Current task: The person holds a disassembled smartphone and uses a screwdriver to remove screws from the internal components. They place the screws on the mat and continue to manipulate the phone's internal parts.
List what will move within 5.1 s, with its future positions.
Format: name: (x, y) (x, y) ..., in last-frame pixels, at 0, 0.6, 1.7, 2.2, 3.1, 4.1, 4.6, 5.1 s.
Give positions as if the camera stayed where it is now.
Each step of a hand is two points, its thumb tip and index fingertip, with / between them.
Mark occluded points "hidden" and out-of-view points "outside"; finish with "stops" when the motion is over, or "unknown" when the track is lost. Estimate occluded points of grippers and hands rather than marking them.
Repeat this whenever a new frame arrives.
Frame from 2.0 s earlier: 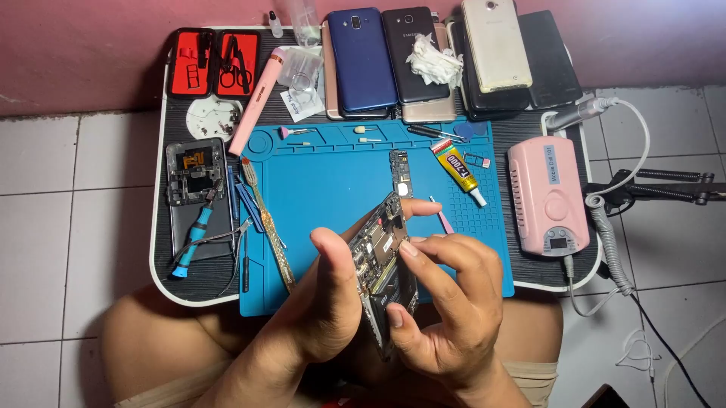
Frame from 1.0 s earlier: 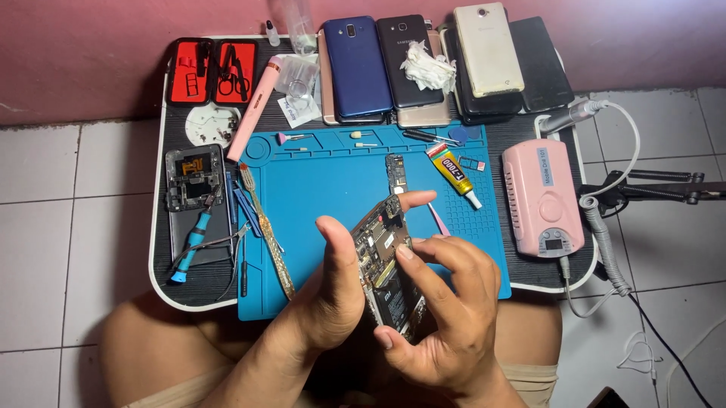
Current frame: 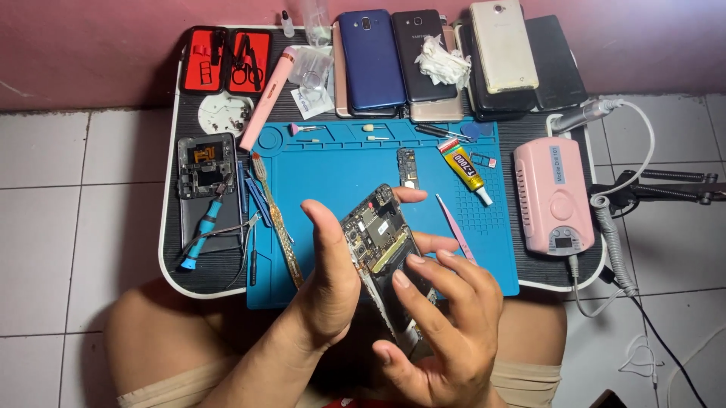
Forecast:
disassembled smartphone: (388, 263) (389, 248) (381, 232) (379, 229) (385, 232) (395, 246) (398, 221) (405, 222)
left hand: (301, 207)/(422, 200) (310, 199)/(429, 191) (313, 198)/(414, 190) (303, 197)/(409, 183) (312, 206)/(419, 185) (333, 156)/(428, 174) (389, 207)/(402, 176) (396, 207)/(405, 183)
right hand: (381, 349)/(399, 281) (364, 332)/(392, 255) (375, 276)/(386, 241) (370, 277)/(384, 237) (375, 278)/(393, 241) (413, 229)/(387, 223) (417, 213)/(395, 202) (420, 215)/(397, 207)

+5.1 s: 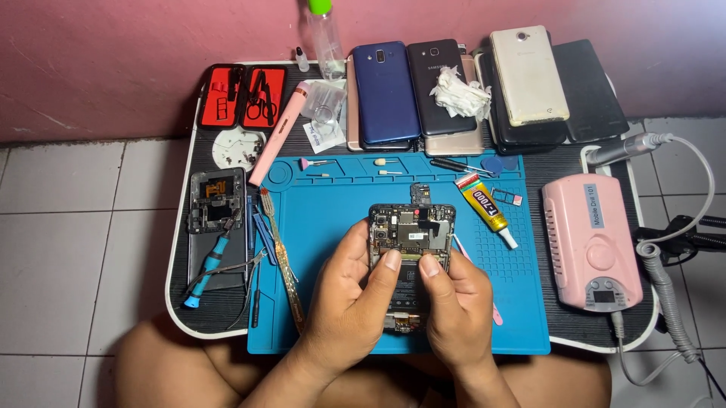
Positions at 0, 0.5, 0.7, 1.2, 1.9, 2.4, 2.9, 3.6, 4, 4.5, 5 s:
disassembled smartphone: (410, 267) (406, 269) (402, 269) (386, 288) (391, 292) (363, 270) (377, 282) (367, 272) (388, 276) (394, 263) (394, 263)
yellow T-7000 glue tube: (484, 207) (484, 207) (484, 207) (484, 207) (484, 207) (484, 207) (476, 198) (362, 191) stops
left hand: (397, 254)/(409, 225) (390, 253)/(405, 233) (388, 250)/(400, 231) (375, 269)/(391, 243) (381, 257)/(394, 241) (327, 255)/(288, 206) (366, 299)/(339, 234) (372, 314)/(345, 240) (394, 300)/(363, 234) (448, 196)/(466, 188) (455, 191)/(453, 198)
right hand: (427, 259)/(403, 247) (422, 262)/(400, 260) (418, 263)/(396, 258) (417, 238)/(415, 259) (420, 255)/(415, 259) (471, 297)/(490, 277) (485, 233)/(489, 212) (366, 203)/(374, 195) (461, 259)/(462, 245) (464, 322)/(466, 317) (463, 324)/(463, 317)

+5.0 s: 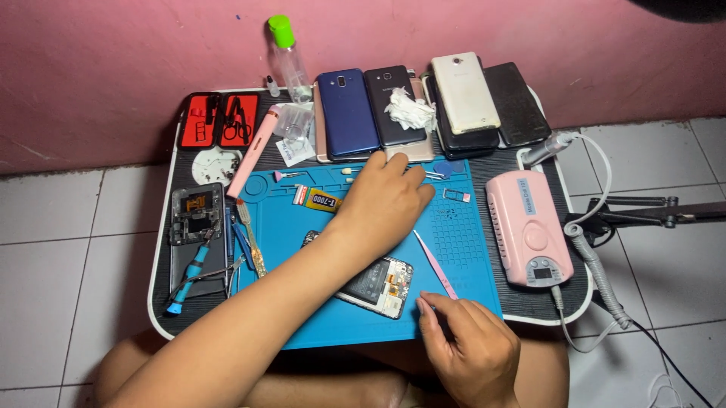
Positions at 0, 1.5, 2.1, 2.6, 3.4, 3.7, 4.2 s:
blue screwdriver: (192, 273) hidden (390, 267) (487, 238) (465, 257) stops
left hand: (415, 193)/(414, 200) (150, 336)/(146, 339) (258, 332)/(260, 331) (389, 276)/(370, 279) (379, 277)/(370, 281) (377, 278)/(369, 284) (381, 281)/(354, 268)
right hand: (424, 304)/(425, 298) (144, 282)/(167, 277) (372, 290)/(373, 279) (476, 248)/(482, 224) (442, 264)/(515, 238) (439, 267)/(512, 238) (442, 258)/(503, 238)

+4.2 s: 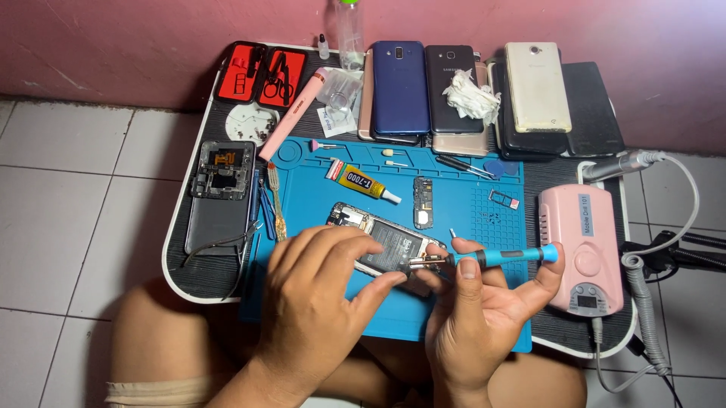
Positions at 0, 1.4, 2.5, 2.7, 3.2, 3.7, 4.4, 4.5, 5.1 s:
disassembled smartphone: (387, 241) (387, 239) (380, 283) (380, 285) (377, 284) (381, 286) (380, 289) (381, 290) (388, 290)
blue screwdriver: (491, 258) (485, 252) (509, 260) (511, 258) (559, 270) (518, 259) (534, 231) (530, 237) (497, 266)
left hand: (403, 272)/(376, 253) (375, 216)/(349, 178) (322, 197)/(404, 191) (321, 200)/(403, 195) (321, 197)/(400, 192) (321, 208)/(398, 189) (317, 211)/(394, 186) (337, 216)/(397, 188) (396, 250)/(401, 190)
right hand: (472, 260)/(545, 249) (480, 256)/(518, 244) (502, 264)/(565, 259) (506, 261)/(566, 259) (558, 270)/(617, 279) (514, 266)/(585, 267) (522, 235)/(621, 246) (516, 242)/(614, 250) (477, 259)/(563, 288)

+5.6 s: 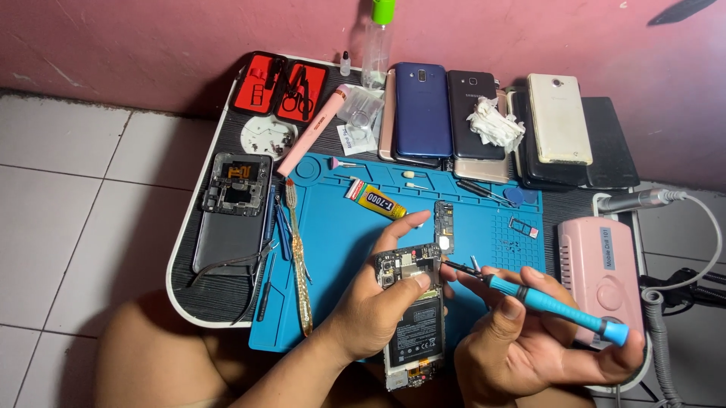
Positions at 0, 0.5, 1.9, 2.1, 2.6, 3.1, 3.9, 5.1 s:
disassembled smartphone: (411, 315) (414, 301) (392, 301) (392, 301) (392, 301) (392, 301) (392, 301) (421, 293)
blue screwdriver: (539, 301) (516, 284) (494, 279) (495, 279) (493, 279) (494, 277) (494, 276) (516, 277)
black plastic motherboard cover: (234, 195) (234, 195) (242, 197) (232, 189) (352, 236) (328, 244) (235, 209) (239, 207)
left hand: (428, 277)/(428, 213) (417, 261)/(420, 219) (217, 220)/(225, 200) (203, 191)/(216, 188) (317, 236)/(331, 211) (291, 243)/(310, 223) (205, 204)/(212, 194) (433, 250)/(427, 205)
right hand: (521, 288)/(619, 329) (515, 297)/(585, 285) (492, 289)/(549, 273) (490, 289)/(548, 273) (491, 289)/(546, 274) (497, 286)/(545, 273) (494, 286)/(545, 272) (522, 290)/(556, 268)

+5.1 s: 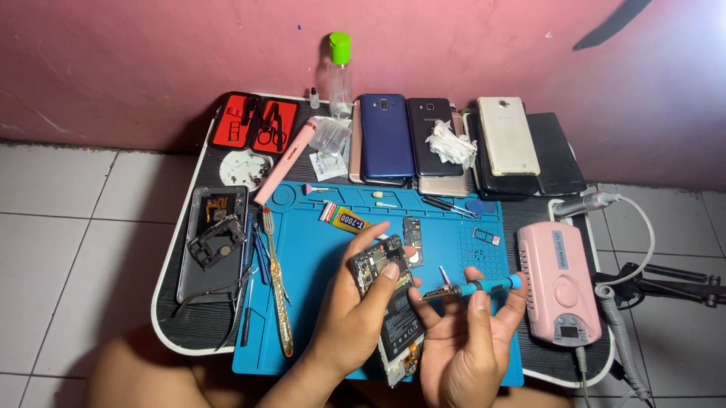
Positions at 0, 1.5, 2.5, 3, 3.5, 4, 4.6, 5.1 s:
blue screwdriver: (476, 287) (467, 275) (438, 260) (430, 256) (443, 253) (448, 253) (449, 249) (435, 245)
right hand: (481, 298)/(513, 275) (448, 275)/(517, 287) (452, 280)/(478, 268) (448, 261)/(498, 281) (445, 265)/(478, 262) (451, 274)/(469, 247) (448, 265)/(465, 244) (423, 256)/(446, 246)

